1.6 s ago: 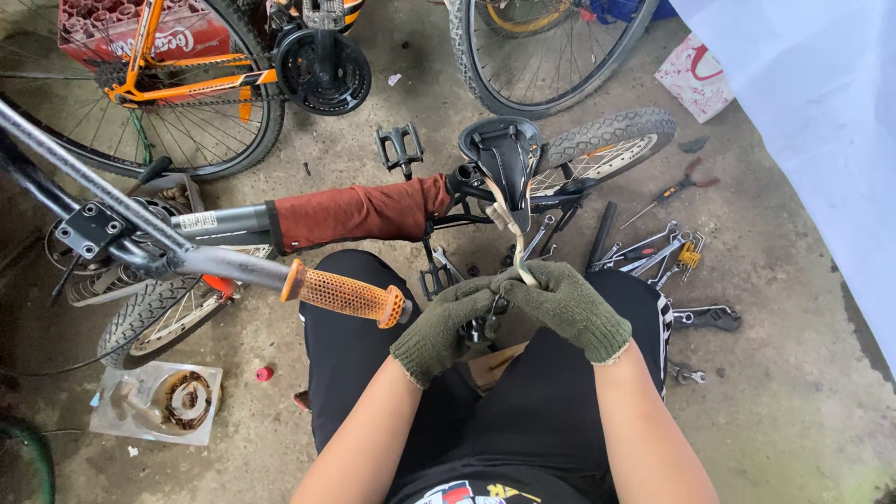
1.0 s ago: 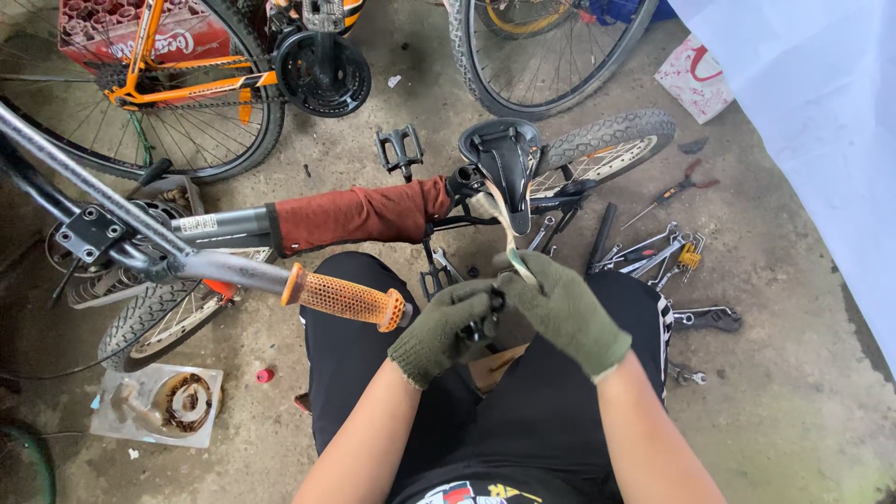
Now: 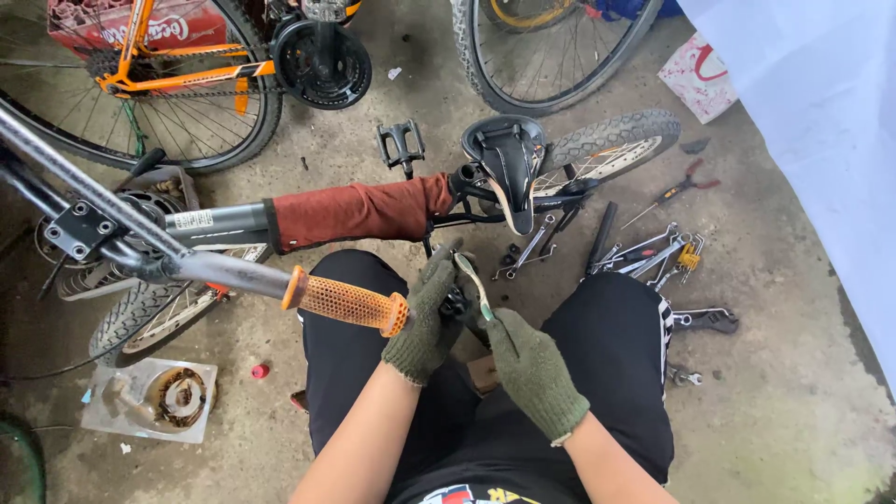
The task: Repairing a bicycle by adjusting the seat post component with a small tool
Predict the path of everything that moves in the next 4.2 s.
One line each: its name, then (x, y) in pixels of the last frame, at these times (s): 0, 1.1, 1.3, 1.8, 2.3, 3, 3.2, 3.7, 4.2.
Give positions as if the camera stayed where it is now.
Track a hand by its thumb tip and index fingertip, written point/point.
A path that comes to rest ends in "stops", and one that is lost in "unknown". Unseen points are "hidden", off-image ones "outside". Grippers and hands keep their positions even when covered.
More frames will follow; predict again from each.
right hand: (492, 332)/(487, 320) (482, 339)/(474, 328) (484, 340)/(478, 325) (483, 334)/(475, 332) (481, 334)/(474, 336) (480, 345)/(471, 334) (477, 337)/(468, 344) (472, 328)/(467, 326) (472, 339)/(464, 333)

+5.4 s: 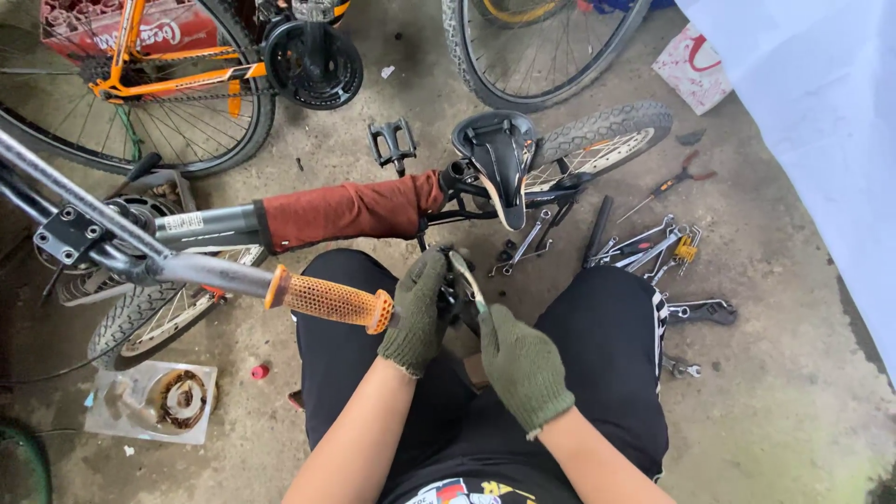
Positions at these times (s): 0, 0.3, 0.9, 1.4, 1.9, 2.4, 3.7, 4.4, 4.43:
old white and green toothbrush: (477, 294) (475, 305) (492, 288) (495, 279) (518, 266) (521, 274) (493, 291) (559, 229) (561, 230)
black metal seat post clamp: (449, 291) (445, 289) (444, 281) (467, 288) (488, 287) (486, 286) (461, 301) (479, 319) (479, 319)
left hand: (436, 259)/(454, 247) (430, 256)/(449, 245) (408, 253)/(445, 252) (435, 262)/(442, 251) (479, 289)/(489, 266) (473, 291)/(489, 269) (432, 248)/(470, 261) (467, 269)/(498, 279) (466, 269)/(497, 277)
right hand: (484, 321)/(495, 329) (485, 336)/(487, 337) (466, 320)/(487, 300) (468, 306)/(486, 276) (484, 306)/(498, 277) (482, 303)/(490, 278) (441, 311)/(476, 297) (515, 254)/(496, 249) (515, 256)/(501, 241)

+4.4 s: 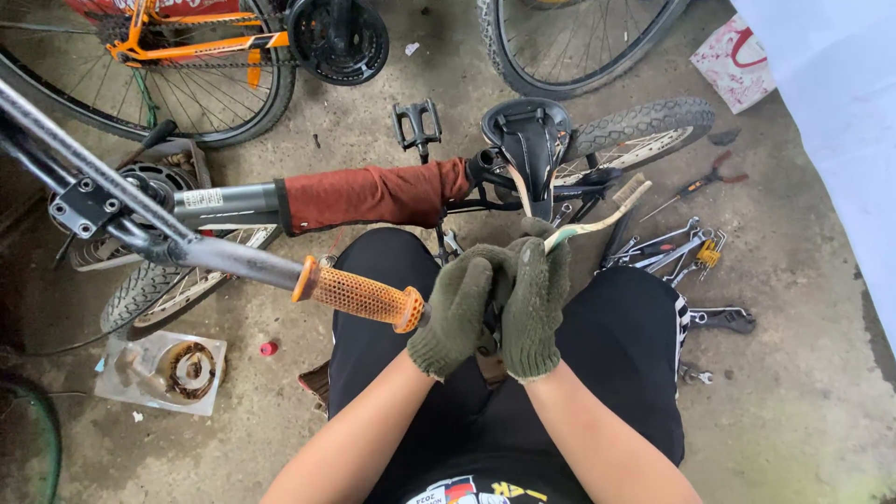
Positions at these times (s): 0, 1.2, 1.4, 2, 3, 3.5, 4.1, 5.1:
old white and green toothbrush: (582, 228) (555, 248) (542, 245) (532, 250) (542, 245) (590, 292) (641, 258) (526, 254)
black metal seat post clamp: (493, 315) (494, 332) (492, 336) (467, 344) (470, 323) (477, 307) (528, 298) (494, 274)
left hand: (483, 264)/(514, 274) (467, 244)/(475, 213) (490, 247)/(467, 211) (463, 256)/(475, 237) (418, 247)/(447, 229) (421, 235)/(452, 213) (533, 322)/(522, 269) (488, 276)/(495, 250)
right hand: (533, 253)/(519, 236) (547, 259)/(518, 269) (536, 257)/(505, 264) (484, 272)/(465, 288) (501, 271)/(484, 262) (546, 278)/(516, 274) (593, 246)/(579, 236) (494, 291)/(503, 264)

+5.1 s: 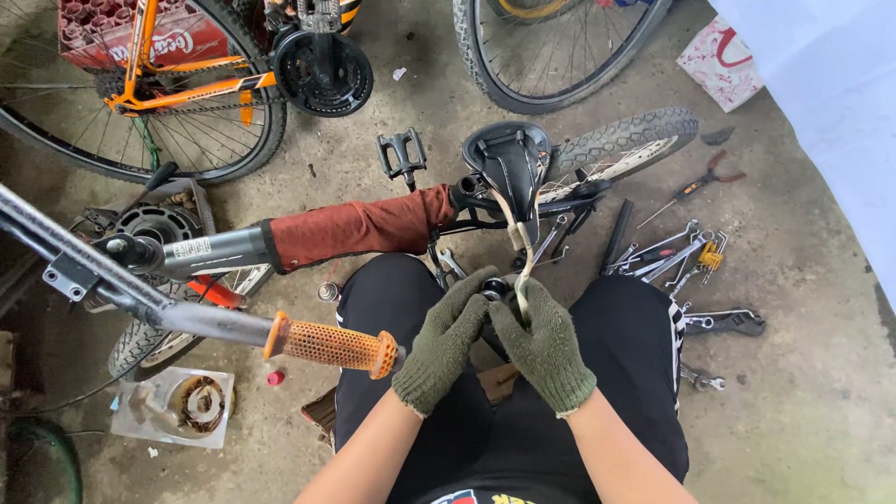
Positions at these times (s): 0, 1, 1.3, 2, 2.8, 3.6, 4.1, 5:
old white and green toothbrush: (525, 270) (513, 280) (489, 293) (491, 268) (501, 262) (486, 278) (498, 298) hidden
black metal seat post clamp: (494, 293) (489, 301) (483, 322) (485, 312) (488, 301) (475, 271) (441, 206) (490, 254)
left hand: (487, 296)/(494, 268) (475, 304)/(496, 279) (500, 322)/(512, 296) (495, 311)/(510, 294) (482, 281)/(491, 266) (472, 225)/(469, 207) (416, 168)/(447, 179) (469, 221)/(514, 217)
right hand: (495, 310)/(503, 281) (476, 295)/(490, 310) (476, 333)/(476, 324) (477, 317)/(476, 319) (504, 298)/(505, 271) (488, 321)/(479, 305) (499, 312)/(505, 320) (508, 315)/(513, 316)

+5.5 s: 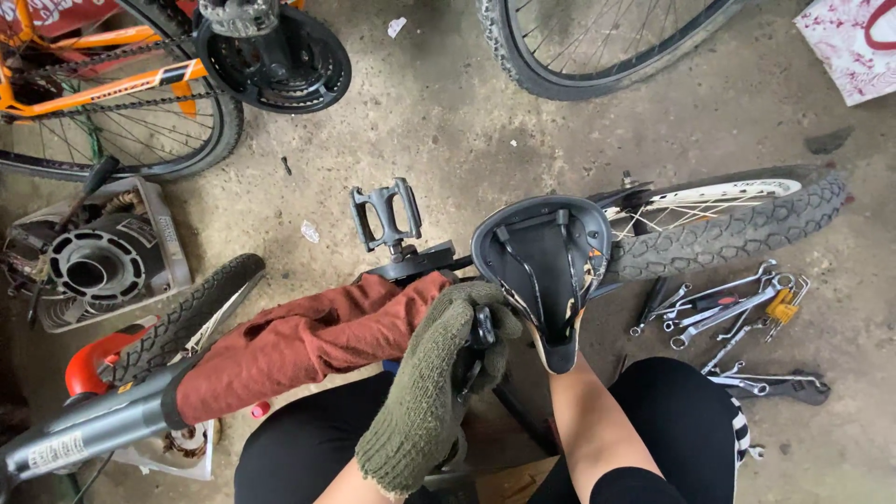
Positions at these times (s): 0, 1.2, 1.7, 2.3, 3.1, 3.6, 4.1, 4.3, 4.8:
old white and green toothbrush: hidden hidden (555, 337) (534, 322) (487, 360) (498, 348) (493, 351) (488, 359) (503, 340)
black metal seat post clamp: (476, 340) (440, 323) (442, 348) (464, 355) (462, 336) (470, 339) (466, 347) (466, 343) (475, 332)
small dark metal clamp plate: hidden hidden (510, 355) (483, 340) hidden hidden hidden hidden hidden
left hand: (468, 350)/(503, 349) (472, 318)/(467, 308) (463, 356)/(474, 322) (485, 375)/(488, 330) (456, 336)/(479, 308) (462, 332)/(479, 310) (464, 333)/(482, 313) (465, 331)/(482, 321) (468, 332)/(485, 309)
right hand: (515, 410)/(521, 406) (495, 427)/(502, 418) (523, 358)/(508, 343) (500, 350)/(491, 338) (497, 392)/(490, 369) (502, 383)/(497, 364) (500, 386)/(495, 366) (498, 393)/(488, 372) (504, 376)/(500, 359)

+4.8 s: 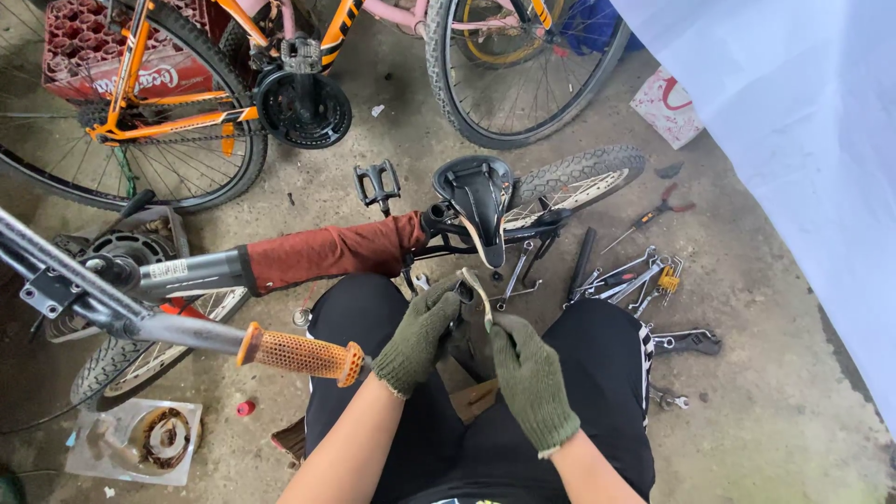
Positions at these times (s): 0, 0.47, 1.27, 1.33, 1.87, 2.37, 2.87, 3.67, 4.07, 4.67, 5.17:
old white and green toothbrush: (487, 307) (472, 324) (484, 307) (484, 307) (480, 313) (472, 320) (478, 316) (485, 314) (473, 325) (469, 323) (481, 305)

